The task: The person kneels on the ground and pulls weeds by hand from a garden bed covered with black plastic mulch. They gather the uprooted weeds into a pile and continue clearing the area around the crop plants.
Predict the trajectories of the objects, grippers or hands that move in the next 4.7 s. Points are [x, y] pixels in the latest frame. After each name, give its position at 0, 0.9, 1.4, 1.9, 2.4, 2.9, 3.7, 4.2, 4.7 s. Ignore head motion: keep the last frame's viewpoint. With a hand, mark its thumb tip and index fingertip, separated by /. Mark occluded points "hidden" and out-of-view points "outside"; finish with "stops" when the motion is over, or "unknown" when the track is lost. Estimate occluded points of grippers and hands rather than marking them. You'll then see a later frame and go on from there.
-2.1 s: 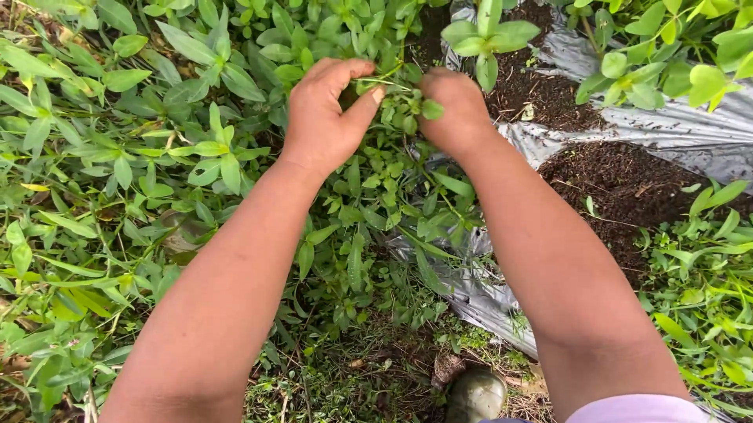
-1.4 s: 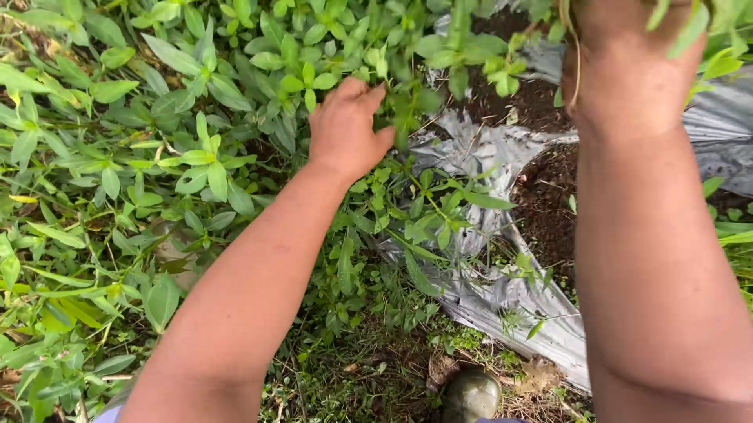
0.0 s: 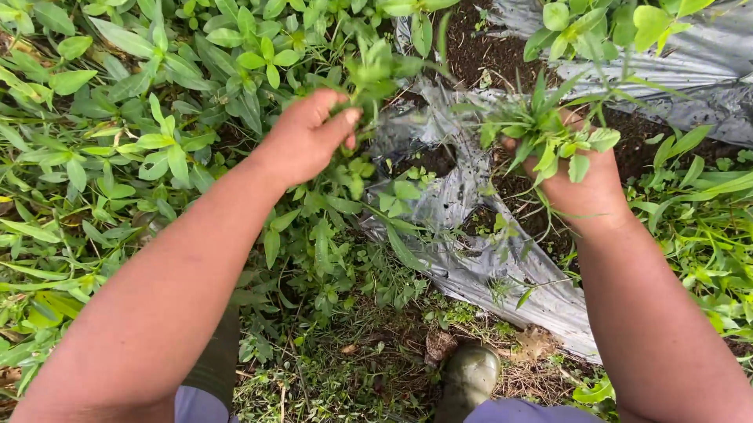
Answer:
handful of leafy weeds: hidden [334, 148] [363, 103] [356, 197] [349, 114] [279, 231] hidden hidden hidden
leafy weed stalks: hidden [294, 123] [252, 94] [286, 95] [258, 46] [306, 65] [165, 157] hidden hidden
small broadleaf weed: hidden hidden hidden hidden hidden [380, 203] [386, 182] [380, 171] [420, 156]
left hand: [354, 121]/[353, 137] [292, 156]/[274, 157] [273, 125]/[271, 127] [283, 127]/[285, 124] [279, 78]/[285, 78] [322, 124]/[302, 100] [275, 261]/[293, 217] [334, 188]/[344, 161] [372, 187]/[384, 139]
right hand: [526, 138]/[534, 123] [356, 156]/[353, 157] [389, 134]/[348, 114] [366, 178]/[358, 175] [389, 126]/[363, 102] [306, 252]/[298, 238] [436, 180]/[430, 182] [397, 180]/[398, 172] [441, 171]/[436, 157]

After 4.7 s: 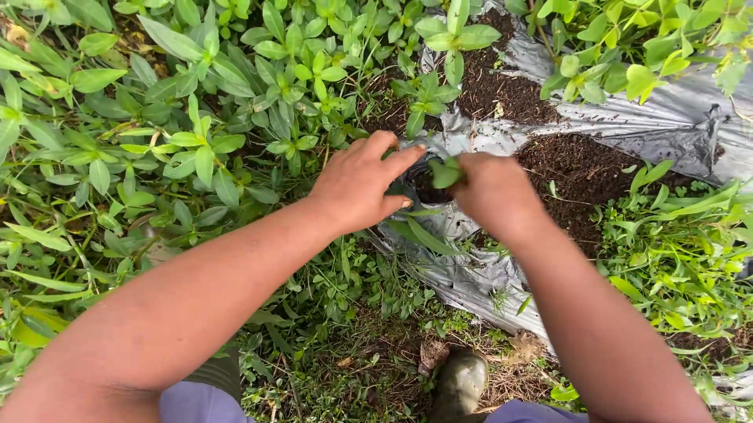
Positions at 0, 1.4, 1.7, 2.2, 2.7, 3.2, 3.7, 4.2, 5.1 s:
bunch of small green weeds and grass: hidden hidden hidden hidden [661, 283] [686, 316] [671, 271] outside [726, 305]
left hand: [402, 201]/[413, 158] [489, 208]/[502, 196] [487, 211]/[503, 196] [580, 250]/[596, 236] [648, 324]/[655, 302] [704, 338]/[707, 326] [643, 308]/[660, 272] [635, 314]/[660, 272] [652, 327]/[684, 290]
right hand: [458, 188]/[453, 176] [517, 237]/[512, 235] [484, 240]/[487, 245] [638, 384]/[639, 366] [660, 295]/[673, 281] [684, 319]/[701, 314] [660, 279]/[678, 274] outside [721, 317]/[721, 314]

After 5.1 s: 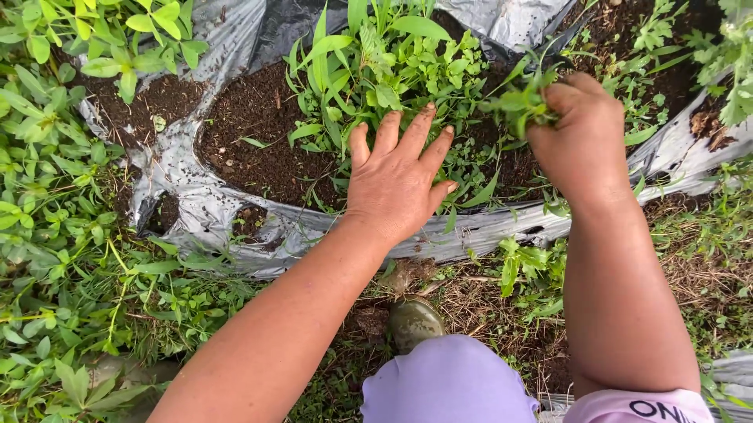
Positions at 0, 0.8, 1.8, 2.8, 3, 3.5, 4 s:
bunch of small green weeds and grass: [526, 103] [493, 126] [455, 164] [457, 158] [470, 166] [463, 181] [457, 195]
left hand: [453, 188]/[447, 131] [442, 206]/[438, 156] [422, 212]/[409, 208] [429, 219]/[414, 206] [431, 218]/[416, 205] [422, 219]/[412, 201] [407, 223]/[404, 196]
right hand: [534, 119]/[528, 117] [502, 149]/[510, 139] [462, 166]/[459, 158] [467, 169]/[465, 168] [474, 165]/[477, 158] [477, 191]/[460, 174] [456, 196]/[459, 192]

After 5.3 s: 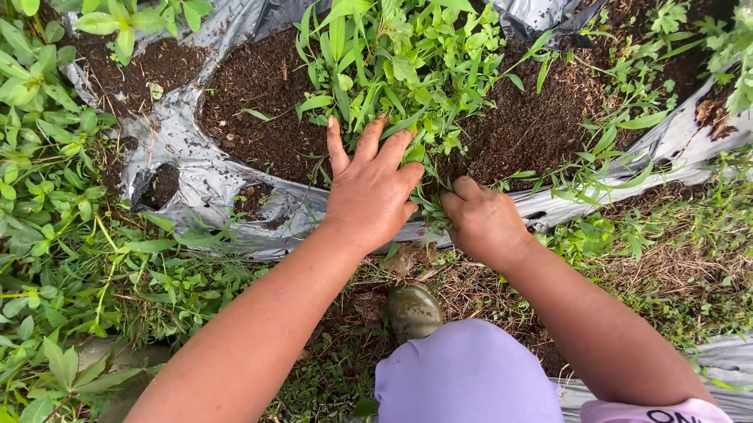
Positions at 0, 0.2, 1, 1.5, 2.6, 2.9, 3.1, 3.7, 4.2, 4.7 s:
bunch of small green weeds and grass: [439, 214] [524, 163] [501, 178] [463, 184] [497, 80] [468, 80] [461, 93] [473, 94] [517, 95] [494, 83]
left hand: [410, 204]/[412, 176] [411, 200]/[412, 172] [416, 205]/[418, 175] [417, 201]/[420, 169] [422, 192]/[420, 158] [419, 193]/[417, 158] [421, 199]/[421, 160] [436, 176]/[427, 123] [445, 144]/[445, 91] [426, 159]/[427, 107]
right hand: [457, 206]/[453, 204] [520, 171]/[515, 167] [514, 200]/[513, 184] [482, 197]/[477, 171] [515, 106]/[517, 78] [485, 113]/[476, 103] [479, 105]/[479, 98] [484, 109]/[489, 99] [521, 131]/[529, 89] [502, 102]/[507, 88]

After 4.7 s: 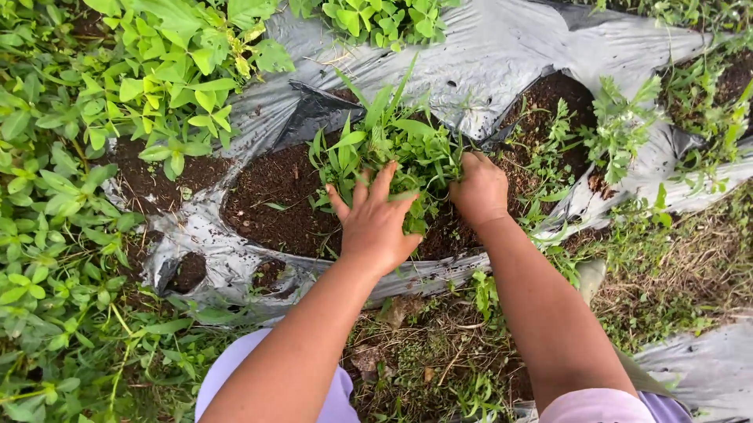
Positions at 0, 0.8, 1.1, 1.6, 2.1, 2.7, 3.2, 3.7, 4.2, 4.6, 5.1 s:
bunch of small green weeds and grass: [451, 168] [462, 155] [460, 149] [422, 153] [413, 159] [485, 113] [398, 156] [458, 149] [427, 178] [453, 171] [412, 186]
left hand: [415, 238]/[412, 199] [405, 227]/[404, 192] [441, 232]/[440, 197] [417, 226]/[395, 180] [411, 228]/[390, 187] [404, 233]/[389, 188] [400, 234]/[385, 193] [398, 233]/[385, 190] [401, 230]/[391, 189] [437, 228]/[436, 221] [407, 247]/[395, 219]
right hand: [458, 181]/[460, 172] [457, 163]/[463, 162] [470, 162]/[469, 145] [435, 157]/[434, 148] [436, 183]/[420, 153] [456, 133]/[454, 123] [416, 164]/[408, 160] [456, 170]/[455, 157] [451, 186]/[447, 177] [469, 187]/[461, 172] [433, 187]/[425, 184]

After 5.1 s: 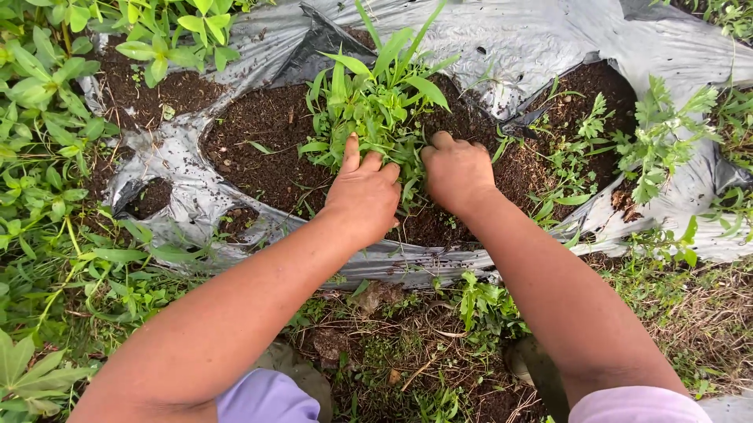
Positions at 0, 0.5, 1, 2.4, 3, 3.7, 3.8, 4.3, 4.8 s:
bunch of small green weeds and grass: [415, 162] [444, 169] [478, 171] [481, 176] [455, 199] [519, 282] [509, 286] [483, 307] [483, 307]
left hand: [395, 223]/[389, 190] [395, 220]/[392, 187] [390, 219]/[395, 182] [365, 190]/[389, 175] [362, 188]/[395, 168] [365, 213]/[393, 167] [366, 212]/[392, 166] [360, 142]/[361, 111] [329, 121]/[332, 92]
right hand: [438, 167]/[430, 164] [469, 190]/[465, 169] [500, 190]/[495, 171] [495, 208]/[488, 190] [470, 226]/[462, 216] [543, 307]/[533, 271] [538, 311]/[519, 265] [446, 218]/[449, 171] [410, 134]/[411, 132]

